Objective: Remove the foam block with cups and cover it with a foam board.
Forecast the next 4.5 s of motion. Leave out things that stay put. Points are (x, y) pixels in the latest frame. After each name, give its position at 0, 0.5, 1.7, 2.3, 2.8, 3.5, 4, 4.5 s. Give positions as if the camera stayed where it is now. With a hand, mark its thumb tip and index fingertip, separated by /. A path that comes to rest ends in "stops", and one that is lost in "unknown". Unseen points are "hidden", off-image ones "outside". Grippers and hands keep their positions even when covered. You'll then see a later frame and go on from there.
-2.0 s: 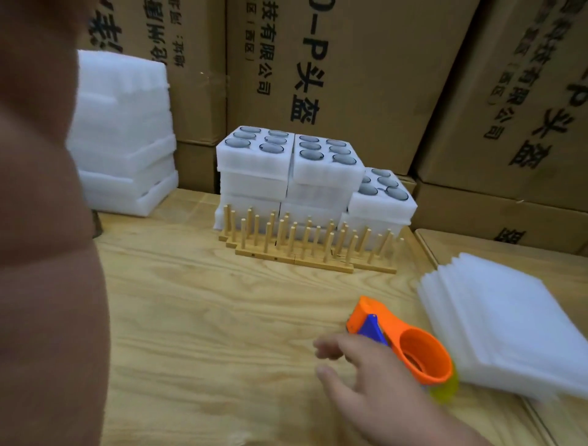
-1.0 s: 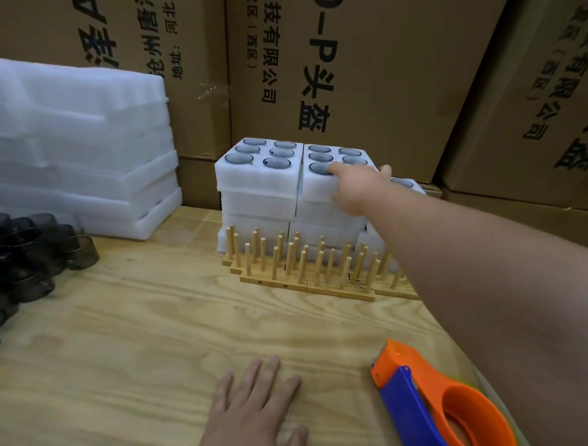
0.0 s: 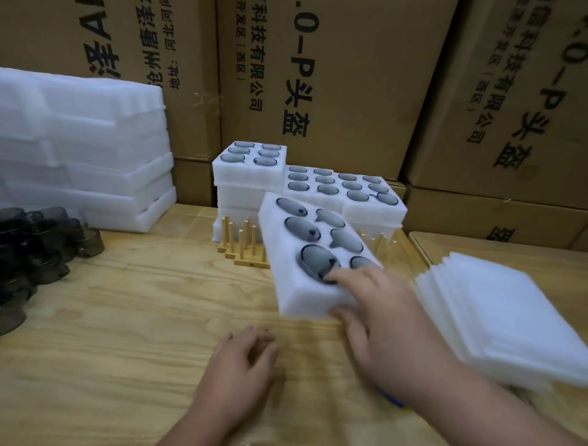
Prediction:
white foam block with six cups: (314, 253) (293, 354) (316, 365) (317, 368) stops
orange and blue tape dispenser: (393, 399) (393, 399) (384, 312) (399, 323) stops
left hand: (276, 346)/(282, 340) (228, 328)/(240, 337) (277, 353)/(271, 315) (254, 334)/(270, 331) (256, 338)/(269, 330) (255, 341)/(269, 334) stops
right hand: (336, 311)/(324, 282) (311, 444)/(291, 413) (364, 321)/(374, 298) (371, 355)/(357, 344) (371, 345)/(360, 341) (492, 298)/(542, 305) (487, 297)/(542, 278) (526, 284)/(542, 291)

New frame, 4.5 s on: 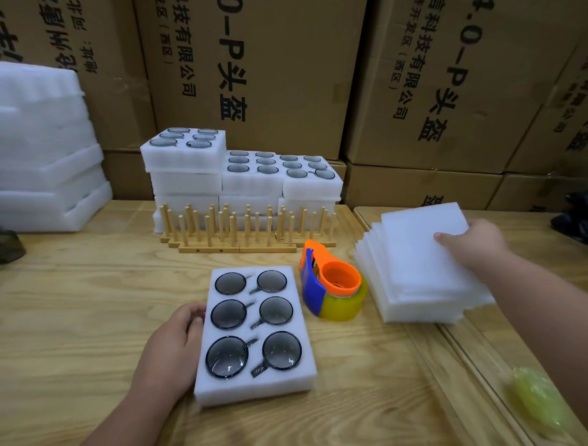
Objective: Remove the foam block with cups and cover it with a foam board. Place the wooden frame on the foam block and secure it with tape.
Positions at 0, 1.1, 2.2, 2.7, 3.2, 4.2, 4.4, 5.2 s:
white foam block with six cups: (254, 331) (205, 366) (257, 389) (253, 411) stops
thin white foam board: (427, 250) (270, 338) (261, 321) (257, 335) (258, 335) (258, 342) stops
wooden frame with three pegs: (210, 243) (210, 243) (210, 243) (210, 243) (210, 243) (210, 243) (210, 243) (222, 241)
left hand: (198, 318)/(212, 311) (196, 319)/(211, 312) (189, 309)/(214, 305) (188, 316)/(213, 309) (194, 325)/(207, 319) (182, 286)/(182, 296) (191, 251)/(192, 259) (205, 233)/(203, 232)
right hand: (437, 233)/(451, 238) (301, 303)/(302, 297) (298, 290)/(285, 293) (314, 302)/(299, 301) (312, 306)/(297, 308) (311, 337)/(313, 342) (306, 334)/(314, 336) (305, 336)/(315, 336)

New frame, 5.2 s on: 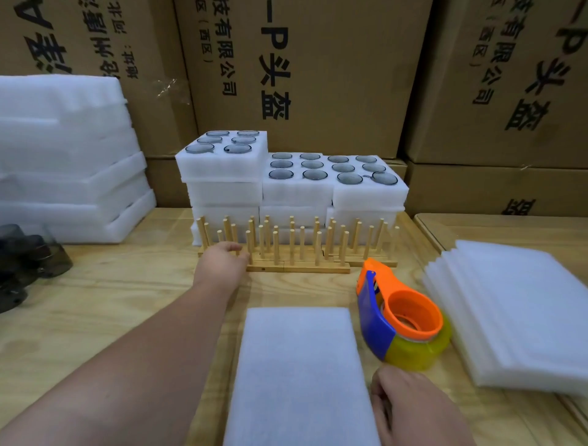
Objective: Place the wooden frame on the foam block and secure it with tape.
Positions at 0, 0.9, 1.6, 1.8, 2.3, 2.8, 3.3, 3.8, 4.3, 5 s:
thin white foam board: (301, 377) (301, 377) (301, 377) (301, 377) (301, 377) (305, 399) (304, 408) (299, 427) outside outside
wooden frame with three pegs: (262, 259) (290, 323) (295, 388) (291, 386) (291, 386) (288, 384) (295, 377) (296, 377) (299, 381) (300, 404)
orange and blue tape dispenser: (401, 315) (401, 315) (401, 315) (401, 315) (401, 315) (401, 315) (401, 315) (401, 315) (392, 325) (388, 304)
left hand: (244, 250)/(242, 248) (307, 299)/(315, 292) (306, 370)/(316, 362) (304, 335)/(307, 304) (217, 374)/(230, 344) (225, 381)/(246, 346) (227, 383)/(247, 345) (231, 391)/(248, 347) (226, 391)/(241, 349) (298, 429)/(330, 368)
right hand: (368, 404)/(381, 402) (372, 404)/(388, 412) (375, 399)/(388, 409) (376, 399)/(391, 411) (377, 397)/(386, 410) (303, 385)/(294, 357) (347, 323)/(344, 330) (316, 369)/(305, 359) (380, 305)/(401, 316) (369, 323)/(380, 290)

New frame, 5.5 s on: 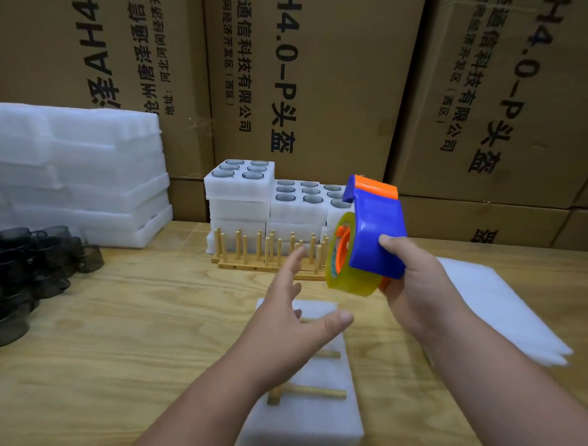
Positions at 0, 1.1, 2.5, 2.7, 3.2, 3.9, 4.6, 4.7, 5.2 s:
orange and blue tape dispenser: (369, 235) (352, 298) (347, 331) (348, 312) (344, 292) (343, 294) (277, 298) (274, 297) (265, 301)
left hand: (355, 320)/(309, 241) (278, 276)/(285, 242) (332, 337)/(337, 342) (328, 312)/(335, 318) (325, 292)/(326, 287) (229, 269)/(236, 278) (221, 338)/(224, 346) (223, 343)/(229, 351) (246, 351)/(226, 335)
right hand: (376, 241)/(364, 237) (342, 342)/(345, 302) (347, 348)/(340, 321) (348, 348)/(339, 321) (340, 325)/(335, 301) (371, 308)/(365, 284) (254, 255)/(298, 262) (246, 259)/(287, 262) (240, 268)/(279, 267)

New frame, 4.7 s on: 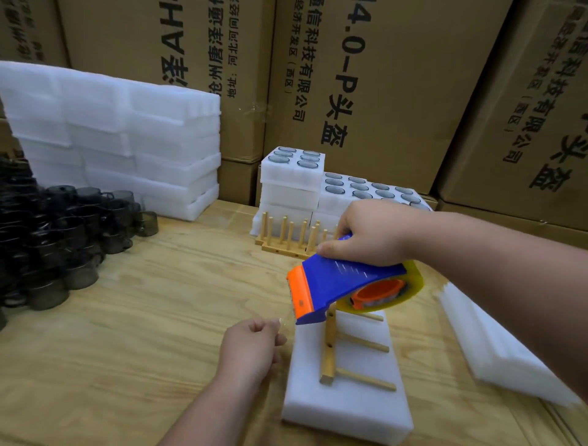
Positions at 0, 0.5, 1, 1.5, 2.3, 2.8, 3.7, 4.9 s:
white foam block with six cups: (344, 427) (344, 427) (344, 426) (351, 427) (348, 429) (349, 428) (293, 395) (349, 427)
thin white foam board: (345, 360) (345, 360) (350, 365) (348, 394) (355, 367) (353, 361) (352, 361) (361, 365)
wooden frame with three pegs: (345, 340) (345, 340) (348, 346) (351, 367) (347, 354) (343, 352) (352, 339) (356, 355)
orange and blue tape dispenser: (354, 280) (346, 284) (357, 304) (350, 324) (362, 304) (371, 297) (381, 284) (396, 306)
left hand: (272, 319)/(277, 328) (294, 330)/(274, 313) (347, 343)/(323, 291) (343, 349)/(326, 300) (344, 334)/(345, 316) (337, 328)/(335, 321) (360, 348)/(344, 282) (365, 362)/(363, 310)
right hand: (314, 242)/(349, 252) (304, 250)/(340, 256) (336, 263)/(344, 262) (355, 398)/(331, 288) (376, 310)/(340, 263) (391, 290)/(337, 259) (401, 279)/(343, 250) (428, 310)/(367, 271)

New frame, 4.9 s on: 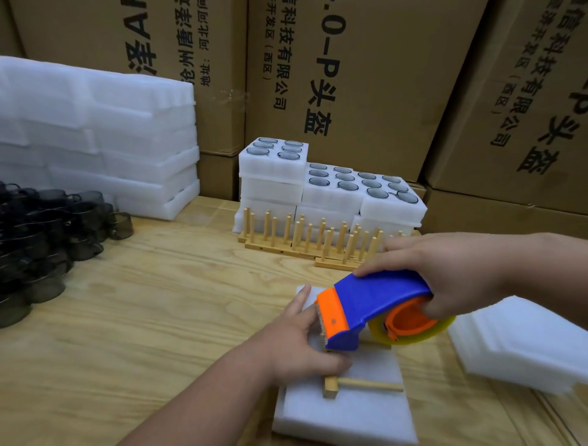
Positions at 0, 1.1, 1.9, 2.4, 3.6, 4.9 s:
white foam block with six cups: (335, 437) (355, 444) (325, 442) (328, 445) outside (326, 445)
thin white foam board: (347, 368) (354, 362) (317, 351) (319, 358) stops
wooden frame with three pegs: (342, 359) (355, 345) (319, 324) (323, 331) stops
orange and blue tape dispenser: (381, 308) (443, 351) (425, 350) (472, 379) (483, 404) (446, 398)
left hand: (350, 368)/(348, 311) (412, 411)/(355, 302) (380, 397)/(344, 298) (380, 389)/(354, 302) (396, 408)/(380, 323) (400, 417)/(368, 312)
right hand: (415, 310)/(350, 272) (480, 373)/(431, 308) (459, 374)/(412, 304) (512, 422)/(456, 343) outside/(458, 363) (441, 393)/(405, 349)

